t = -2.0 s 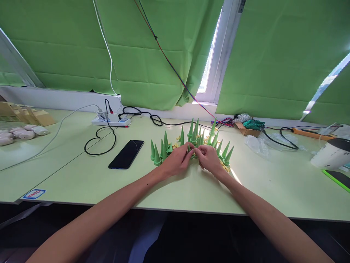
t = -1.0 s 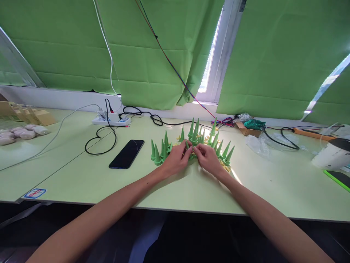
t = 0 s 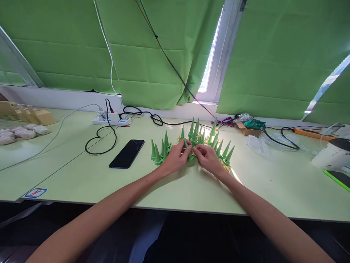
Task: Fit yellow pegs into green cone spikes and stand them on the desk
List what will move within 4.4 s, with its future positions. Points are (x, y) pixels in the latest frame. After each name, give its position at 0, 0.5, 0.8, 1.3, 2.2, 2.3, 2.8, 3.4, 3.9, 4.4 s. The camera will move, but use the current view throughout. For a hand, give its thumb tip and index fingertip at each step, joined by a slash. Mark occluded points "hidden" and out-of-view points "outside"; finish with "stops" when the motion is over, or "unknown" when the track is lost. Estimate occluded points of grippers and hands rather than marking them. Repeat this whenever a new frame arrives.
green cone spike: (189, 151) (188, 152) (188, 151) (191, 150) (191, 147) (192, 147) (196, 148) (198, 153) (195, 151) (194, 148)
left hand: (193, 146)/(192, 148) (192, 145)/(190, 147) (193, 146)/(191, 148) (194, 149)/(195, 150) (189, 144)/(189, 141) (188, 141)/(187, 145) (193, 142)/(193, 155) (197, 146)/(193, 156) (198, 151)/(194, 149) (197, 153)/(195, 150)
right hand: (193, 148)/(200, 157) (193, 149)/(197, 158) (193, 149)/(198, 157) (194, 146)/(199, 157) (197, 141)/(200, 153) (198, 141)/(201, 151) (201, 140)/(202, 150) (200, 140)/(203, 152) (198, 142)/(203, 153) (198, 142)/(202, 154)

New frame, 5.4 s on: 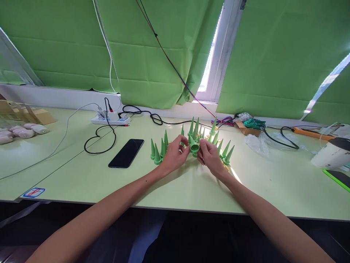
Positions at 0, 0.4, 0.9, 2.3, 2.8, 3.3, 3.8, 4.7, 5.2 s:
left hand: (192, 146)/(188, 146) (194, 141)/(194, 152) (195, 145)/(188, 152) (195, 150)/(193, 151) (194, 151)/(197, 148) (193, 143)/(191, 147) (194, 140)/(193, 153) (198, 147)/(193, 149) (198, 151)/(193, 144)

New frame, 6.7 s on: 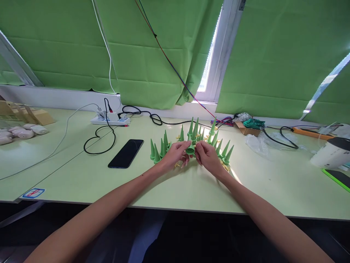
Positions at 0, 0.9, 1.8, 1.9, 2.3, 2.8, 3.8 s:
left hand: (193, 141)/(192, 152) (197, 152)/(191, 152) (196, 156)/(193, 153) (196, 156)/(195, 152) (192, 152)/(193, 144) (192, 142)/(190, 141) (197, 148)/(192, 143)

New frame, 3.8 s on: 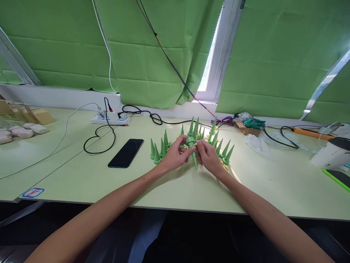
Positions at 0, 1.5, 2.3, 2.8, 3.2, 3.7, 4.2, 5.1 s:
left hand: (197, 147)/(192, 143) (197, 154)/(193, 153) (193, 151)/(191, 138) (189, 138)/(189, 155) (191, 140)/(191, 155) (191, 141)/(189, 152) (194, 146)/(187, 152) (197, 148)/(190, 143)

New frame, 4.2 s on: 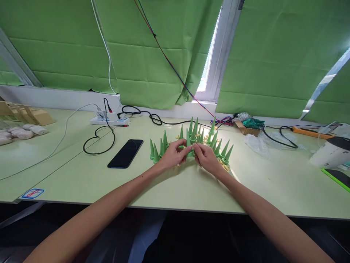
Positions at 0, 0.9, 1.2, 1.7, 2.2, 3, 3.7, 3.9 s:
green cone spike: (189, 146) (193, 143) (192, 145) (191, 149) (193, 152) (192, 148) (191, 144) (189, 146)
left hand: (194, 146)/(187, 152) (196, 148)/(189, 143) (192, 140)/(190, 146) (193, 143)/(188, 145) (195, 146)/(189, 146) (195, 152)/(193, 145) (188, 138)/(189, 153) (188, 138)/(193, 152)

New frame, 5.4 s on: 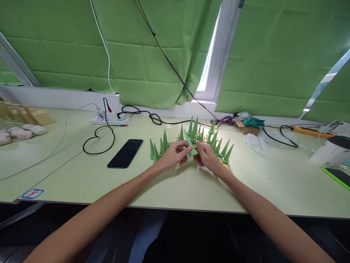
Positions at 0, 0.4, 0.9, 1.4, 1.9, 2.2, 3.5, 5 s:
left hand: (194, 148)/(188, 154) (196, 153)/(189, 154) (195, 153)/(188, 154) (194, 152)/(188, 152) (193, 151)/(190, 150) (194, 150)/(190, 150) (190, 148)/(192, 142) (193, 144)/(188, 147)
right hand: (197, 142)/(198, 153) (195, 142)/(198, 157) (194, 143)/(199, 157) (194, 142)/(199, 162) (195, 142)/(197, 161) (194, 143)/(196, 159) (196, 141)/(197, 155) (195, 143)/(198, 155)

